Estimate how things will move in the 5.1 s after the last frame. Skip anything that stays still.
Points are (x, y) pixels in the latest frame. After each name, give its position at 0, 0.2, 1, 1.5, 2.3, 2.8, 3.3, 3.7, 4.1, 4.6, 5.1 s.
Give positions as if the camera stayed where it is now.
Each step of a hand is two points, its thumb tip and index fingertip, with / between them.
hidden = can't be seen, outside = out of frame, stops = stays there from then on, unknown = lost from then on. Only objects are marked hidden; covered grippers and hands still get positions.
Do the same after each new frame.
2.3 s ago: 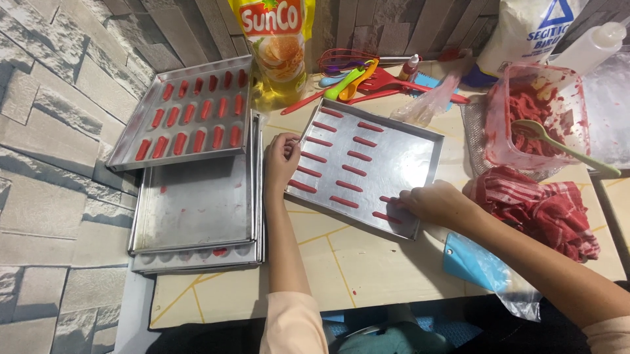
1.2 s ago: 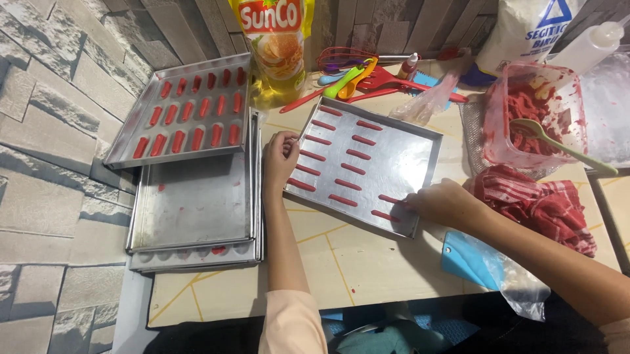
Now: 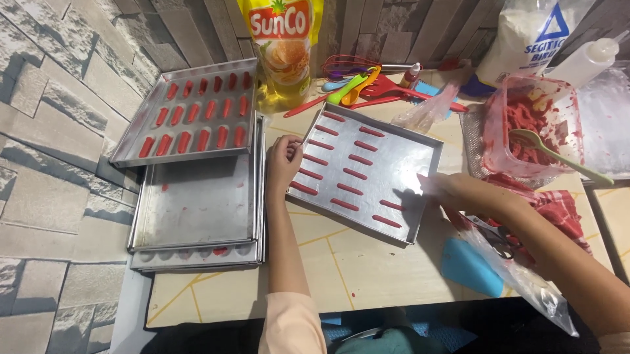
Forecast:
clear piping bag with red batter: (482, 246) (486, 247) (482, 235) (482, 232) (511, 207) (509, 201) (508, 200) (510, 201) (513, 203) (516, 203) (521, 203)
right hand: (430, 196)/(424, 195) (434, 198)/(433, 197) (438, 202)/(432, 197) (436, 194)/(432, 189) (419, 188)/(416, 189) (417, 190)/(412, 187) (424, 191)/(415, 189) (425, 192)/(416, 193) (425, 194)/(418, 192) (416, 198)/(420, 190) (406, 192)/(416, 196)

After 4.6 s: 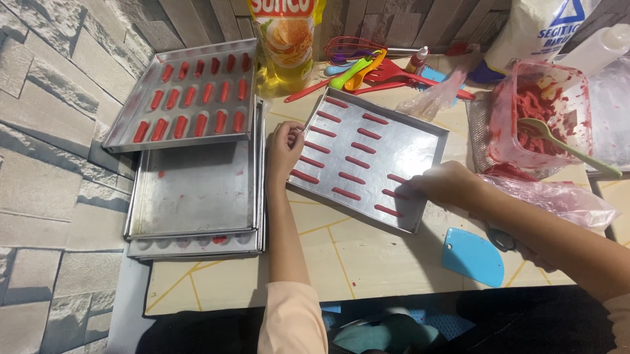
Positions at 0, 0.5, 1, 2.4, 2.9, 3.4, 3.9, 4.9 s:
metal baking tray with red batter strips: (366, 159) (366, 159) (361, 164) (345, 183) stops
clear piping bag with red batter: (522, 194) (528, 194) (542, 261) (428, 231) (425, 236) (429, 239) (417, 253) (418, 232)
blue plastic dough scraper: (472, 258) (472, 258) (472, 258) (467, 263) (465, 260) (491, 246) (451, 227) (440, 203)
left hand: (301, 133)/(303, 128) (301, 133)/(301, 126) (303, 127)/(309, 121) (432, 244)/(422, 236) (427, 264)/(435, 222) (414, 259)/(431, 246) (421, 262)/(423, 246) (411, 260)/(416, 242)
right hand: (419, 187)/(423, 179) (410, 181)/(420, 185) (465, 197)/(467, 208) (470, 262)/(464, 246) (462, 286)/(458, 252) (508, 259)/(506, 256) (486, 239)/(480, 238) (470, 208)/(454, 198)

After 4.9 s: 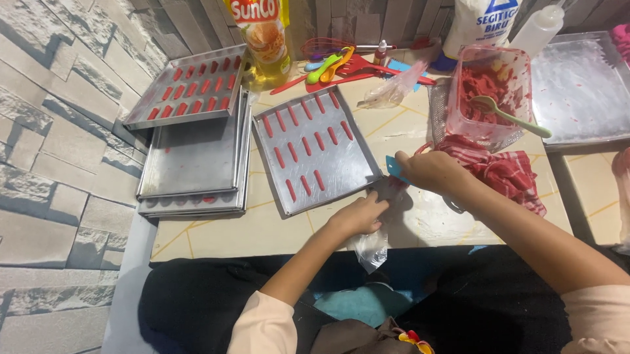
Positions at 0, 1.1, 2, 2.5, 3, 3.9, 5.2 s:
blue plastic dough scraper: (398, 168) (390, 186) (409, 158) (399, 178) (392, 179) hidden (386, 165)
left hand: (379, 224)/(385, 209) (385, 214)/(378, 217) (385, 215)/(390, 215) (390, 212)/(394, 219) stops
right hand: (422, 170)/(409, 163) (403, 198)/(391, 186) (420, 176)/(418, 157) (417, 190)/(392, 178) (413, 191)/(392, 182) (405, 174)/(394, 168) (405, 176)/(384, 165)

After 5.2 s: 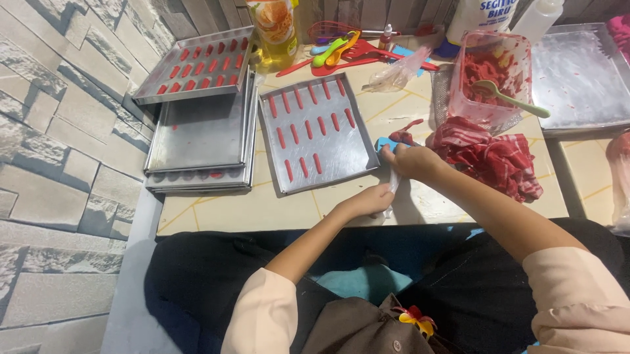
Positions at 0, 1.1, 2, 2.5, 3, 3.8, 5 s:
clear piping bag with red batter: (396, 175) (396, 165) (392, 166) (393, 164) (395, 160) (398, 155) (399, 165)
blue plastic dough scraper: (389, 146) (390, 127) (386, 148) (392, 146) (399, 144) (383, 157) hidden
right hand: (407, 158)/(387, 147) (403, 142)/(387, 127) (405, 158)/(393, 149) (399, 130)/(392, 125) (424, 151)/(413, 147) (389, 172)/(384, 159) (403, 142)/(390, 130)

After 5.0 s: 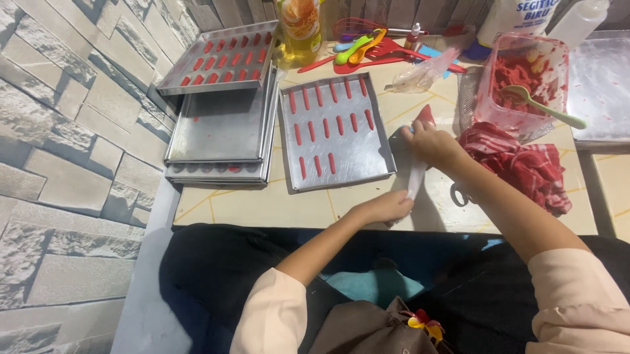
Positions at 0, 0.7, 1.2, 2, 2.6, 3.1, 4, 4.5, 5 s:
clear piping bag with red batter: (417, 169) (431, 176) (418, 163) (414, 174) (418, 158) (408, 172) (416, 156) (411, 173) (413, 175)
blue plastic dough scraper: hidden (453, 144) (404, 171) (407, 144) (407, 148) (406, 152) (405, 160) (413, 147) (412, 143)
left hand: (413, 202)/(409, 209) (419, 189)/(430, 210) (411, 197)/(409, 198) (408, 198)/(412, 201) (407, 194)/(411, 196) (396, 202)/(404, 205) (393, 198)/(399, 198) (403, 201)/(404, 210) (405, 203)/(409, 208)
right hand: (423, 146)/(410, 133) (459, 145)/(464, 138) (420, 203)/(407, 170) (424, 163)/(412, 148) (435, 174)/(416, 160) (421, 171)/(409, 156) (409, 177)/(402, 164) (420, 161)/(409, 151) (423, 157)/(410, 146)

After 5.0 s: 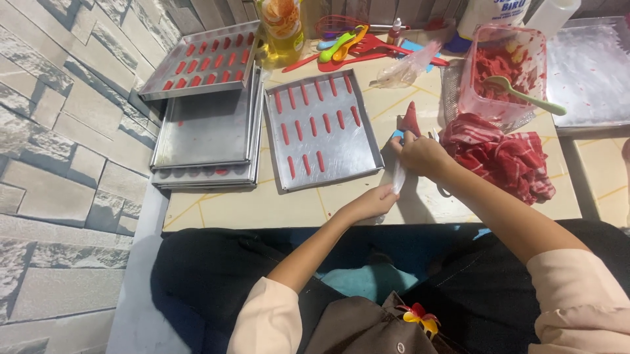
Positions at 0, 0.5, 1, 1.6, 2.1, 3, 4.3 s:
metal baking tray with red batter strips: (323, 130) (323, 130) (323, 130) (323, 130) (324, 126) (349, 117) (354, 118)
clear piping bag with red batter: (401, 167) (398, 160) (401, 160) (403, 176) (402, 182) (403, 181) (431, 142)
blue plastic dough scraper: (400, 136) (426, 130) (457, 122) stops
left hand: (394, 195)/(399, 200) (383, 192)/(389, 200) (406, 188)/(411, 182) (387, 220)/(383, 219) (342, 180)/(345, 173) (322, 112)/(327, 107) (281, 96)/(287, 91)
right hand: (411, 149)/(398, 139) (452, 113)/(439, 100) (421, 179)/(407, 187) (420, 131)/(404, 146) (417, 132)/(401, 149) (417, 141)/(397, 149) (380, 135)/(384, 132)

